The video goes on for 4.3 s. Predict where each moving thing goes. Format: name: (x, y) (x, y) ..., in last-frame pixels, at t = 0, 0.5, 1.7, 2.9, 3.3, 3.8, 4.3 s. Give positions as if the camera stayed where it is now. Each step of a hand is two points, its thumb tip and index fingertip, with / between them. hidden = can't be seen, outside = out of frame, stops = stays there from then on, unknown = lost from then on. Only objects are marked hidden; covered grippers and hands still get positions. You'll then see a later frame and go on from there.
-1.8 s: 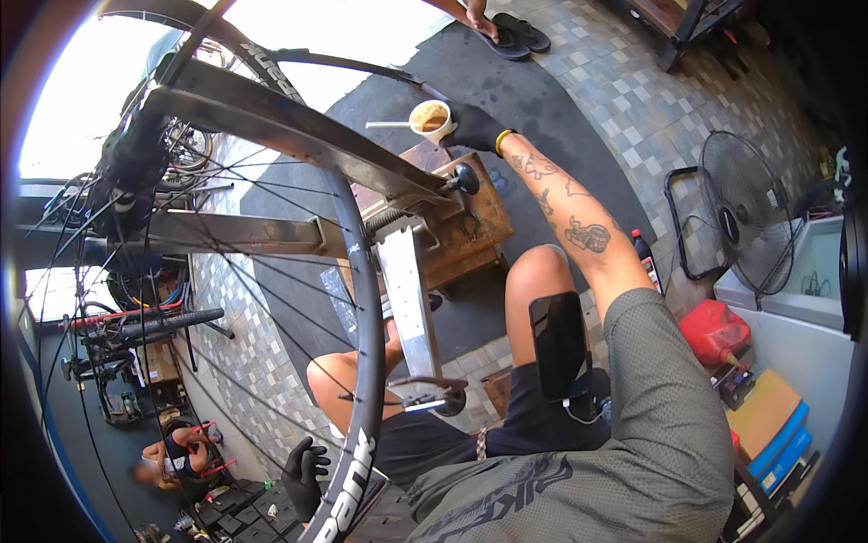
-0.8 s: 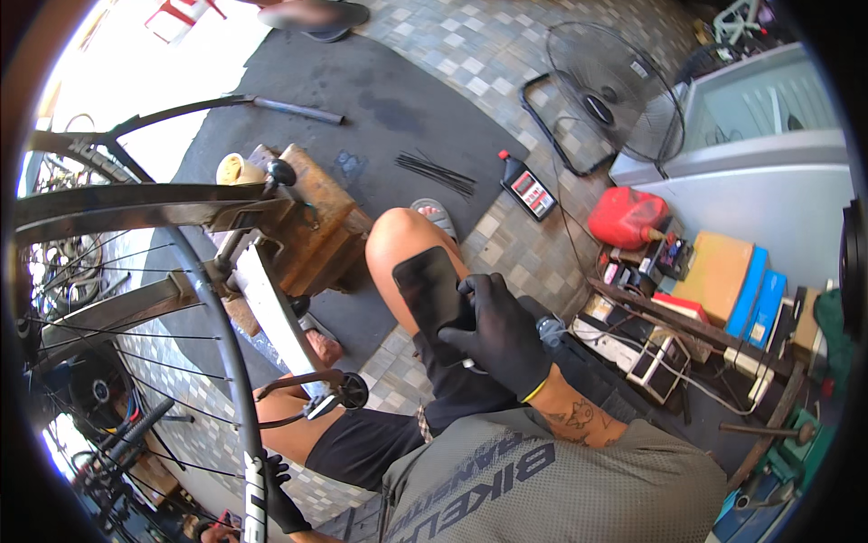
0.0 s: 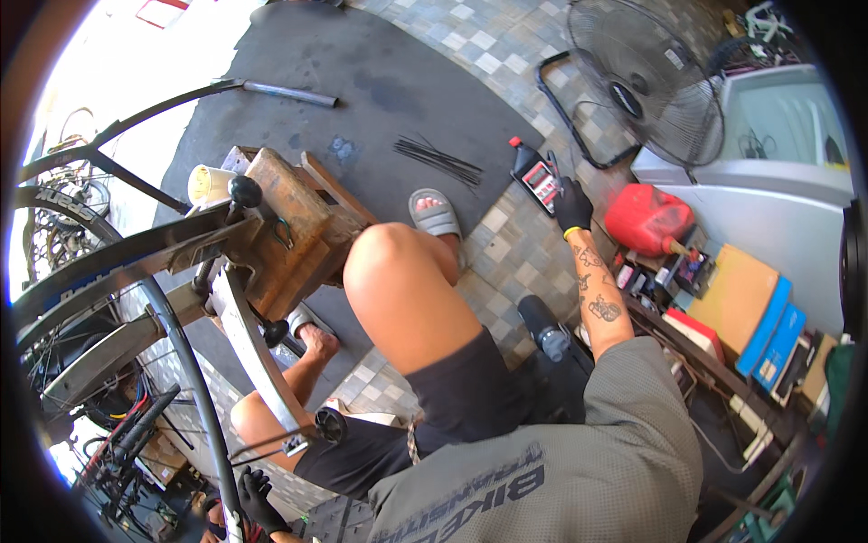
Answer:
black spoked bicycle wheel: (102, 353) (102, 353) (84, 317) (89, 430) (89, 359) (103, 479) (107, 332)
left hand: (245, 477)/(247, 468) (282, 499)/(289, 499) (137, 393)/(129, 345) (128, 530)/(113, 505) (133, 467)/(117, 427) unknown
right hand: (558, 193)/(562, 182) (544, 203)/(548, 184) (294, 199)/(305, 178) (363, 254)/(364, 254) (369, 292)/(370, 301) (377, 307)/(377, 309) (375, 313)/(376, 314)

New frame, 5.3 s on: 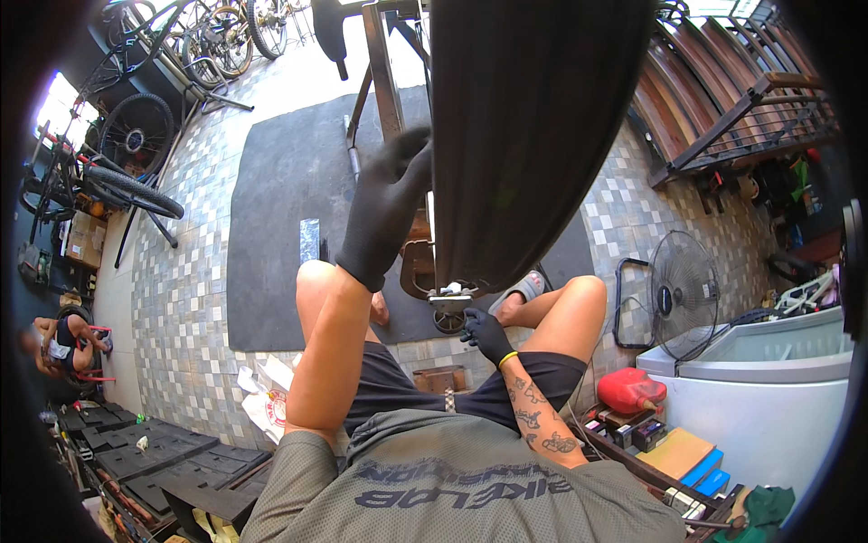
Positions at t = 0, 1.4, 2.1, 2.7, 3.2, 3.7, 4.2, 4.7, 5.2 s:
black spoked bicycle wheel: (522, 136) (552, 127) (568, 93) (540, 139) (465, 126) (508, 127) (516, 135) (508, 138) (489, 134)
left hand: (436, 151)/(433, 137) (449, 167)/(443, 160) (457, 164)/(456, 160) (444, 171)/(444, 167) (431, 177)/(435, 168) (438, 167)/(443, 161) (445, 170)/(446, 163) stops
right hand: (465, 323)/(462, 311) (456, 205)/(451, 195) (465, 197)/(463, 189) (457, 188)/(443, 187) (437, 199)/(455, 190) (443, 199)/(454, 194) (440, 197)/(435, 200) (450, 191)/(450, 193) (496, 157)/(492, 155)

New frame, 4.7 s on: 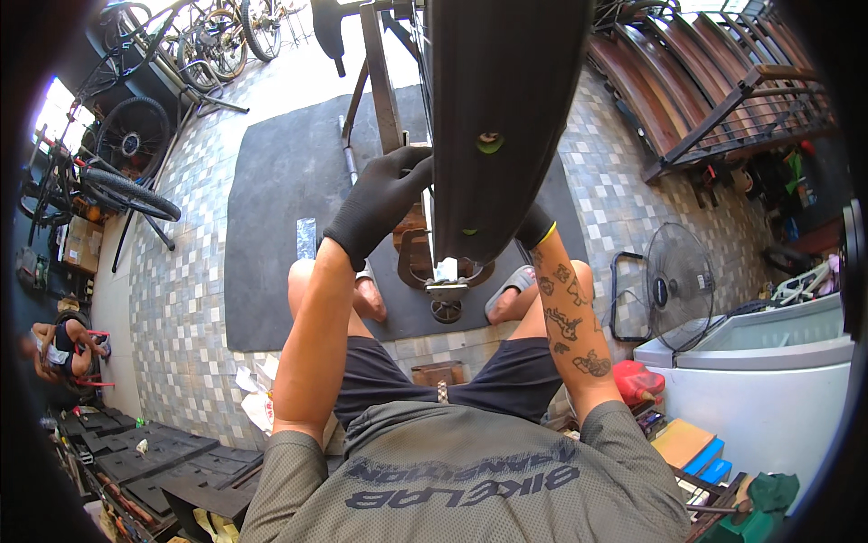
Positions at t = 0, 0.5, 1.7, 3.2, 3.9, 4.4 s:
black spoked bicycle wheel: (499, 129) (481, 125) (526, 122) (538, 129) (522, 128) (515, 128)
left hand: (434, 162)/(437, 159) (440, 163)/(439, 160) (429, 146)/(427, 138) (442, 153)/(444, 154) (412, 123)/(440, 138) (410, 73)/(437, 47)
right hand: (445, 182)/(444, 185) (488, 149)/(484, 147) (487, 183)/(476, 181) (482, 175)/(474, 177) (480, 184)/(474, 187) (481, 188)/(475, 189)

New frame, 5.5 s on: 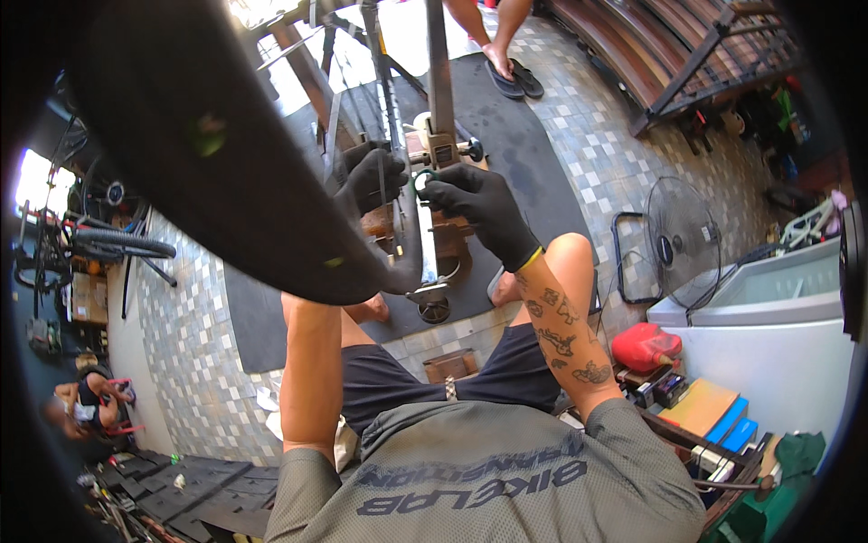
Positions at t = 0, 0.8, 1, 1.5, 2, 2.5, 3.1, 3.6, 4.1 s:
black spoked bicycle wheel: (251, 143) (248, 143) (253, 144) (474, 103) (506, 86) (498, 45) (505, 45) stops
small green spoke wrench: (422, 182) (393, 183) (395, 183) (409, 176) (424, 170) (439, 163) (419, 186) (420, 190) (427, 176)
left hand: (369, 159)/(384, 152) (365, 156)/(382, 152) (380, 174)/(385, 150) (389, 170)/(392, 155) (389, 162)/(394, 148) (409, 155)/(409, 150) stops
right hand: (435, 189)/(428, 187) (398, 189)/(395, 190) (395, 197)/(404, 191) (403, 183)/(399, 188) (408, 197)/(412, 187) (448, 163)/(454, 167) (415, 198)/(415, 180) (407, 206)/(413, 193) (407, 199)/(415, 204)

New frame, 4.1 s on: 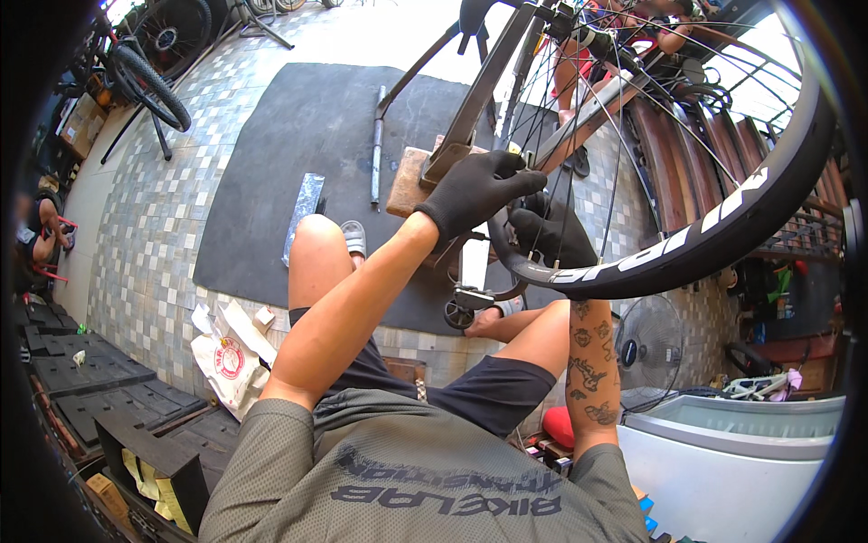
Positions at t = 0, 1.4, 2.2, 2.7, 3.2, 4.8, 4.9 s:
black spoked bicycle wheel: (654, 149) (549, 149) (565, 155) (422, 55) (436, 56) (445, 101) (560, 160)
small green spoke wrench: (534, 204) hidden hidden (490, 183) (486, 173) hidden hidden
left hand: (541, 182)/(525, 176) (508, 175)/(506, 164) (517, 157)/(511, 159) (504, 159)/(502, 160) (513, 159)/(508, 166) (503, 159)/(500, 153) (513, 169)/(515, 159)
right hand: (511, 212)/(506, 218) (553, 205)/(542, 196) (541, 209)/(531, 199) (498, 187)/(488, 187) (475, 180)/(491, 183) (491, 208)/(500, 189) (490, 204)/(496, 191)

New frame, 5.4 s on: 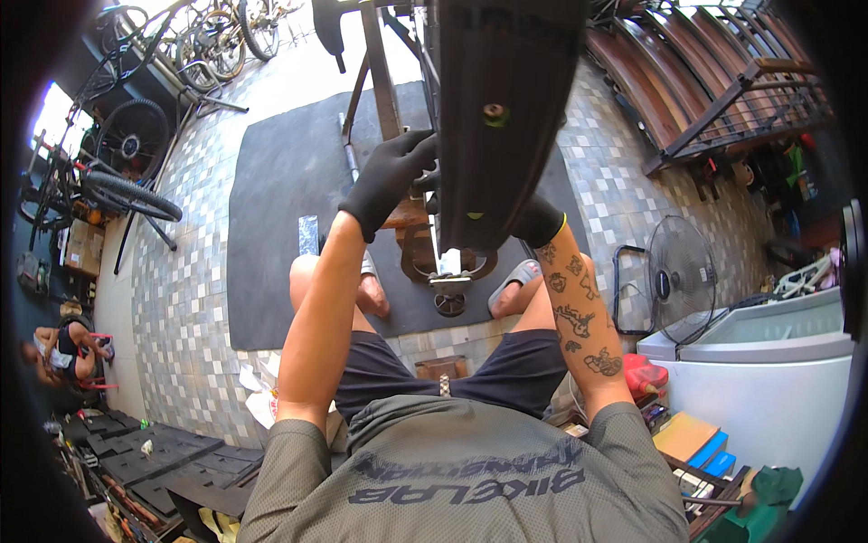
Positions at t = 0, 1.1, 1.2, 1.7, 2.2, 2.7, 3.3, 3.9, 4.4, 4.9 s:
black spoked bicycle wheel: (499, 122) (468, 126) (467, 126) (474, 122) (482, 119) (477, 116) (474, 116) (474, 121) (482, 124) (454, 133)
left hand: (430, 147)/(440, 143) (422, 153)/(425, 147) (421, 169)/(423, 155) (433, 193)/(439, 183) (437, 182)/(433, 184) (433, 148)/(441, 150) (353, 116)/(383, 103) (374, 119)/(392, 112) (385, 122)/(401, 117) (376, 145)/(388, 134)
right hand: (454, 190)/(434, 191) (457, 196)/(443, 191) (458, 197)/(442, 190) (454, 198)/(439, 188) (462, 205)/(457, 197) (503, 168)/(491, 156) (505, 202)/(489, 186) (504, 203)/(487, 191) (502, 207)/(487, 194) (514, 202)/(503, 197)

